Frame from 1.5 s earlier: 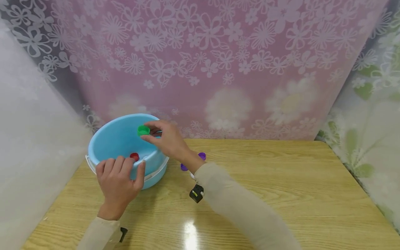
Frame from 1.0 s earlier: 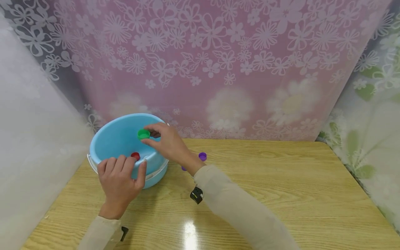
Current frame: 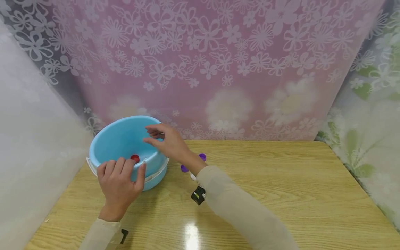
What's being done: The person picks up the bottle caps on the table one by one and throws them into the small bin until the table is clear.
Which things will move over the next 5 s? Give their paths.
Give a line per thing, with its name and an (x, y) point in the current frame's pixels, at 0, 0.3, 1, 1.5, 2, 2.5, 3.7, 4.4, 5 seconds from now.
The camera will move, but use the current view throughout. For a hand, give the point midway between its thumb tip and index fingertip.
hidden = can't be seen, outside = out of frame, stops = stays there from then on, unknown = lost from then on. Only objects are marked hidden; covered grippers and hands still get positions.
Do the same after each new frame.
purple bottle cap: (202, 158) (202, 158) (202, 158) (202, 158) (203, 158) (203, 157) (208, 148) (200, 128) (177, 123)
right hand: (151, 134) (166, 129) (206, 143) (207, 154) (207, 156) (206, 158) (211, 148) (203, 128) (180, 123)

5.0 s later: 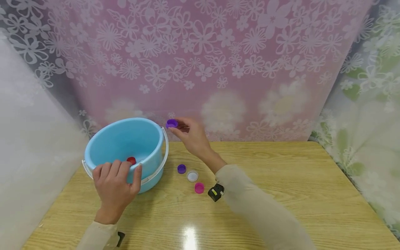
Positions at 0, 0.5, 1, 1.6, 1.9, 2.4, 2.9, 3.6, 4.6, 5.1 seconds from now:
purple bottle cap: (172, 124) (148, 131) (143, 136) (144, 136) hidden hidden hidden hidden hidden hidden
right hand: (175, 125) (153, 132) (148, 137) (148, 136) (150, 136) (182, 139) (200, 161) (203, 184) (203, 188) (204, 183)

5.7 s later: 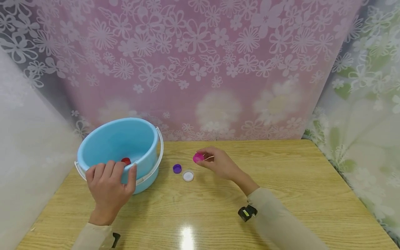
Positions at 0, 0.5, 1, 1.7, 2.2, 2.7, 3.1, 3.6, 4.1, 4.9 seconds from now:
pink bottle cap: (198, 158) (192, 139) (169, 129) (136, 133) (132, 138) (132, 139) (136, 159) stops
right hand: (201, 158) (195, 139) (173, 129) (141, 134) (135, 139) (136, 139) (137, 139) (171, 137) (192, 163) (192, 176)

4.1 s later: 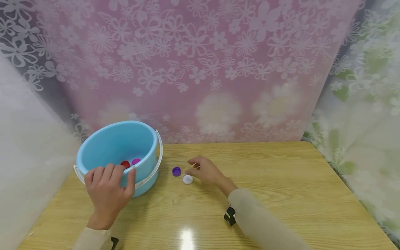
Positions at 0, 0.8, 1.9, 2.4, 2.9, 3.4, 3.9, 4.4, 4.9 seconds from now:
white bottle cap: (188, 179) (188, 179) (190, 173) (193, 153) (190, 138) (173, 129) (147, 127) (128, 139) (128, 141)
right hand: (191, 166) (191, 178) (194, 172) (198, 152) (195, 139) (179, 129) (154, 129) (134, 140) (135, 141)

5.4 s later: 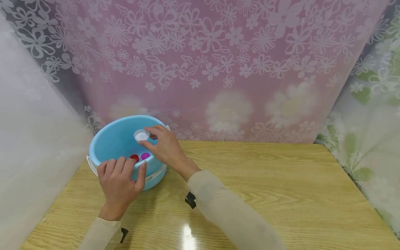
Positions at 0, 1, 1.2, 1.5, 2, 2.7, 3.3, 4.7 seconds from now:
purple bottle cap: (186, 169) (186, 169) (186, 169) (186, 169) (186, 169) (187, 168) (187, 169) (194, 149)
right hand: (147, 137) (164, 130) (178, 131) (189, 141) (190, 161) (189, 167) (189, 169) (195, 149)

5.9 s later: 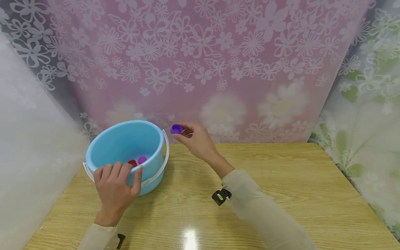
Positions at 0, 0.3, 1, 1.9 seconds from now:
light blue plastic bucket: (126, 157) (127, 159) (128, 161) (129, 165)
purple bottle cap: (176, 129) (170, 129) (145, 135) (139, 146)
left hand: (139, 169) (141, 172) (141, 174) (142, 180)
right hand: (179, 131) (172, 131) (149, 137) (143, 147)

